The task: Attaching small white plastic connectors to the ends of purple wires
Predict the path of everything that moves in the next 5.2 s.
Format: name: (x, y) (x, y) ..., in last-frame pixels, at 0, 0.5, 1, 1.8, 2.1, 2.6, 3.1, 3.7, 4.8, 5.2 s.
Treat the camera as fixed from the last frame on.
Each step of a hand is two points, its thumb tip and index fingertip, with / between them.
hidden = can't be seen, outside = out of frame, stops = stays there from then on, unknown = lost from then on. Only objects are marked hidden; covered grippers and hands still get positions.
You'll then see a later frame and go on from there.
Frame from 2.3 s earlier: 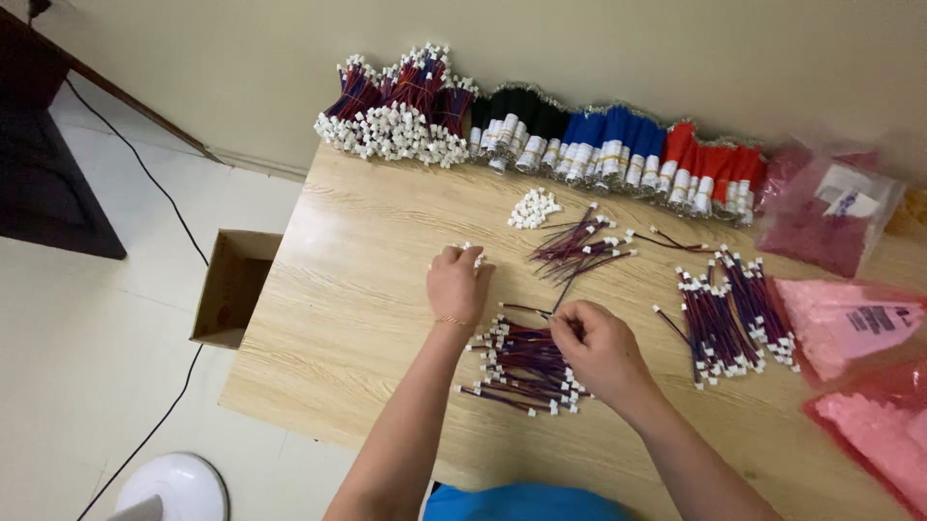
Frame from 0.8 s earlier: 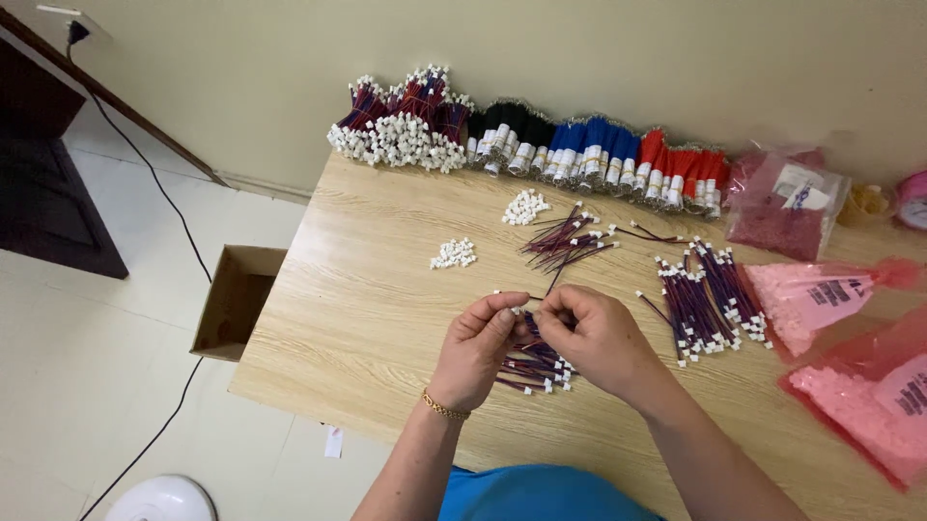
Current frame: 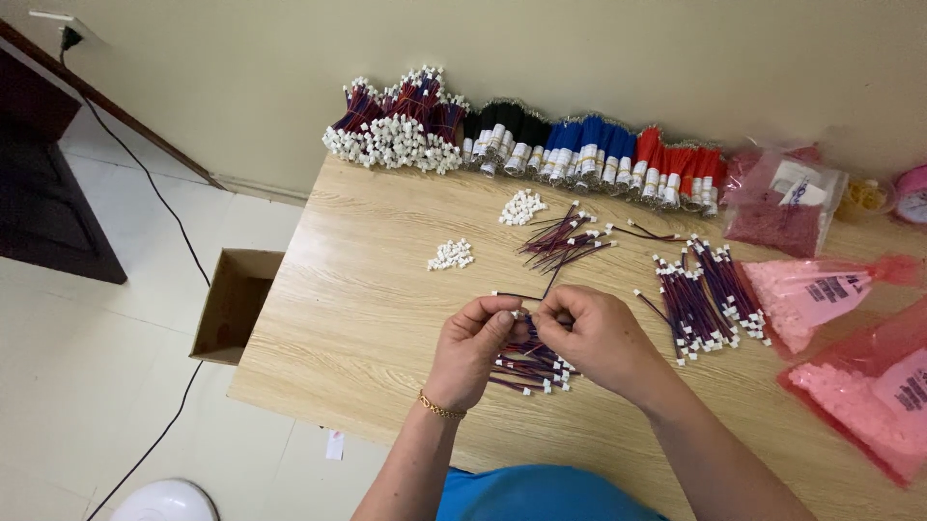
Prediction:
left hand: (508, 316)/(517, 304) (508, 312)/(519, 302) (512, 314)/(521, 304) (511, 302)/(519, 293) (507, 306)/(515, 298) (511, 305)/(519, 295) (513, 304)/(521, 294) (512, 310)/(518, 303) (499, 304)/(500, 292) (494, 322)/(495, 308)
right hand: (536, 326)/(546, 330) (537, 319)/(547, 321) (542, 318)/(545, 321) (530, 307)/(525, 303) (529, 315)/(527, 310) (537, 303)/(543, 307) (542, 301)/(547, 307) (524, 310)/(530, 309) (567, 233)/(573, 235) (575, 233)/(581, 240)

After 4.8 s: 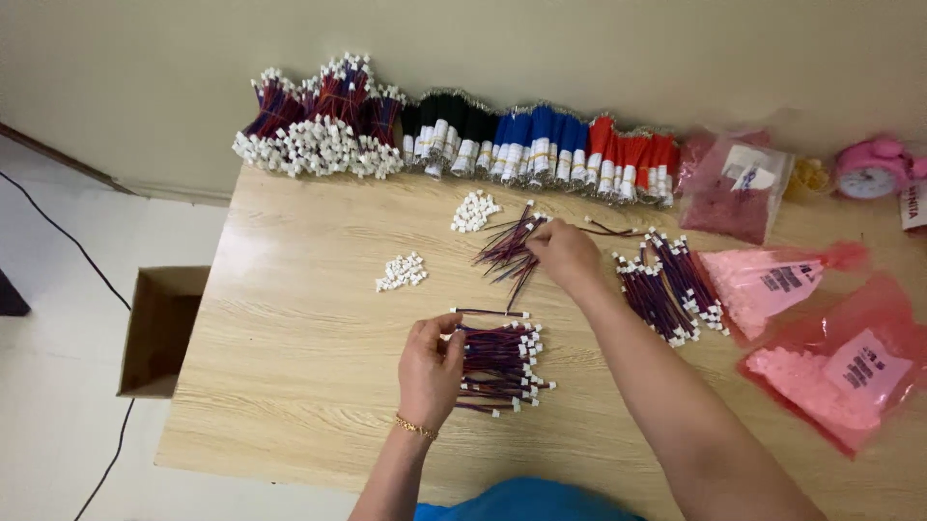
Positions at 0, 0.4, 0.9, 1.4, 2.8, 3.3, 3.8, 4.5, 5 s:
purple wire with white end: hidden (528, 271) (531, 317) (542, 309) (507, 334) (488, 340) (499, 302) (485, 320) (504, 343)
small white plastic connector: hidden hidden hidden hidden hidden hidden hidden (466, 307) (485, 337)
left hand: (461, 334)/(461, 319) (457, 359)/(456, 341) (538, 328)/(547, 305) (487, 335)/(493, 337) (486, 331)/(489, 330) (475, 342)/(477, 343) (428, 281)/(424, 270) (460, 310)/(463, 298) (477, 341)/(485, 324)
right hand: (527, 245)/(533, 244) (536, 244)/(542, 250) (538, 317)/(546, 304) (599, 276)/(601, 288) (521, 340)/(514, 347) (491, 342)/(492, 341) (501, 305)/(500, 311) (494, 325)/(497, 331) (510, 359)/(517, 361)

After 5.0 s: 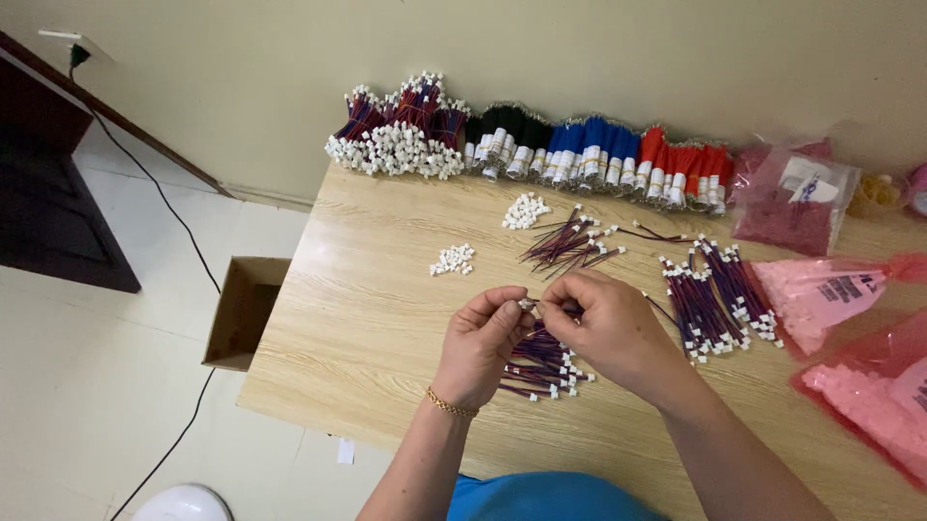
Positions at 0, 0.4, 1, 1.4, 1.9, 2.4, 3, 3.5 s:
small white plastic connector: (524, 304) (529, 307) (530, 306) (525, 303) (511, 289) (523, 293) hidden hidden
left hand: (516, 306)/(525, 293) (520, 308)/(528, 297) (522, 306)/(528, 298) (518, 305)/(525, 298) (502, 291)/(512, 280) (516, 292)/(523, 282) (518, 300)/(524, 293) (494, 343)/(496, 336)
right hand: (543, 309)/(550, 313) (552, 312)/(558, 315) (543, 313)/(552, 316) (540, 307)/(544, 311) (532, 323)/(529, 322) (543, 294)/(549, 304) (531, 297)/(538, 306) (600, 266)/(603, 259)

